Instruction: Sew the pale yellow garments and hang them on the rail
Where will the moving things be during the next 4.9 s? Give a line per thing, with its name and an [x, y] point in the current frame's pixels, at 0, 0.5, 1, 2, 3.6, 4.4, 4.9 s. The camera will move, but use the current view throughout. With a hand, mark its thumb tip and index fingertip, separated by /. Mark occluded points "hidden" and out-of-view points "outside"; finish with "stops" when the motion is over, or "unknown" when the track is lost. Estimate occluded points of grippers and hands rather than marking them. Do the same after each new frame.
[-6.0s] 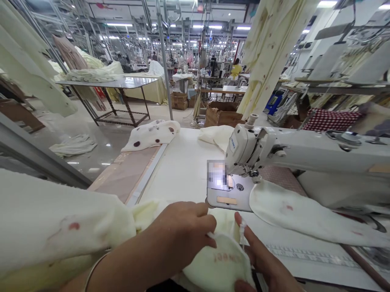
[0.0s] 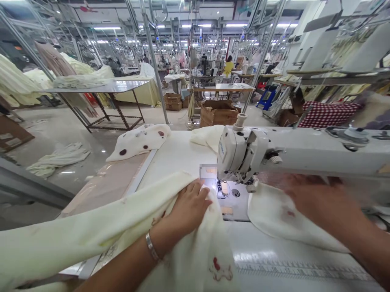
pale yellow printed garment panel: [146, 209] [143, 212] [143, 209] [142, 213] [154, 200] [158, 195] [154, 191]
left hand: [208, 203]/[210, 196] [210, 197]/[208, 185] [205, 191]/[205, 184] [212, 188]/[210, 192] [222, 209]/[223, 203] [219, 193]/[217, 194] [208, 193]/[214, 186]

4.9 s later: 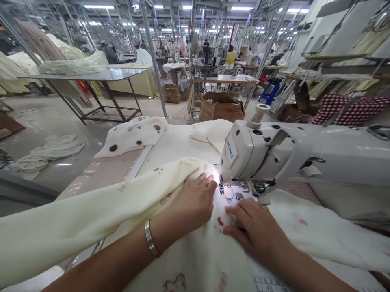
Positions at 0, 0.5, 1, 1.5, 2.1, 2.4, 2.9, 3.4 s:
pale yellow printed garment panel: [146, 195] [143, 169] [148, 198] [145, 200] [145, 204] [146, 203] [147, 194] [151, 195]
left hand: [208, 196]/[216, 188] [214, 168]/[218, 166] [209, 219]/[207, 224] [221, 231]/[214, 232] [229, 247]/[224, 220] [228, 235]/[222, 209] [216, 199]/[220, 190] [220, 203]/[218, 206]
right hand: [226, 225]/[228, 213] [241, 191]/[234, 191] [222, 282]/[210, 228] [226, 229]/[229, 231] [230, 237]/[230, 243] [227, 223]/[229, 229] [227, 207]/[223, 205] [228, 212]/[223, 212]

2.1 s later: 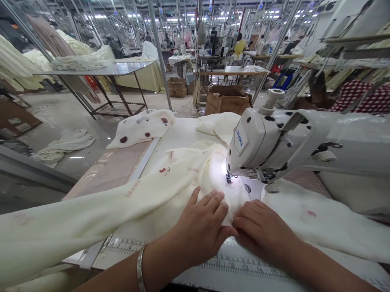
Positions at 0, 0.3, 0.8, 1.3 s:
pale yellow printed garment panel: [155, 191] [156, 190] [157, 182] [160, 183]
left hand: [235, 232]/[230, 209] [235, 222]/[229, 199] [223, 190]/[227, 181] [227, 193]/[225, 196]
right hand: [236, 224]/[236, 229] [234, 212]/[236, 218] [233, 197]/[229, 195] [235, 202]/[229, 202]

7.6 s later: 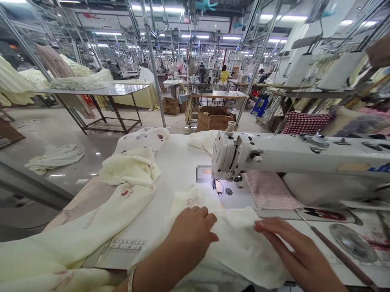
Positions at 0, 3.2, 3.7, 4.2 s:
pale yellow printed garment panel: [180, 219] [197, 235] [189, 229] [184, 224]
small rounded cream fabric piece: [244, 243] [209, 237] [222, 246] [197, 211]
left hand: [213, 233]/[212, 223] [222, 210]/[219, 194] [224, 232]/[225, 210] [210, 200]/[211, 185]

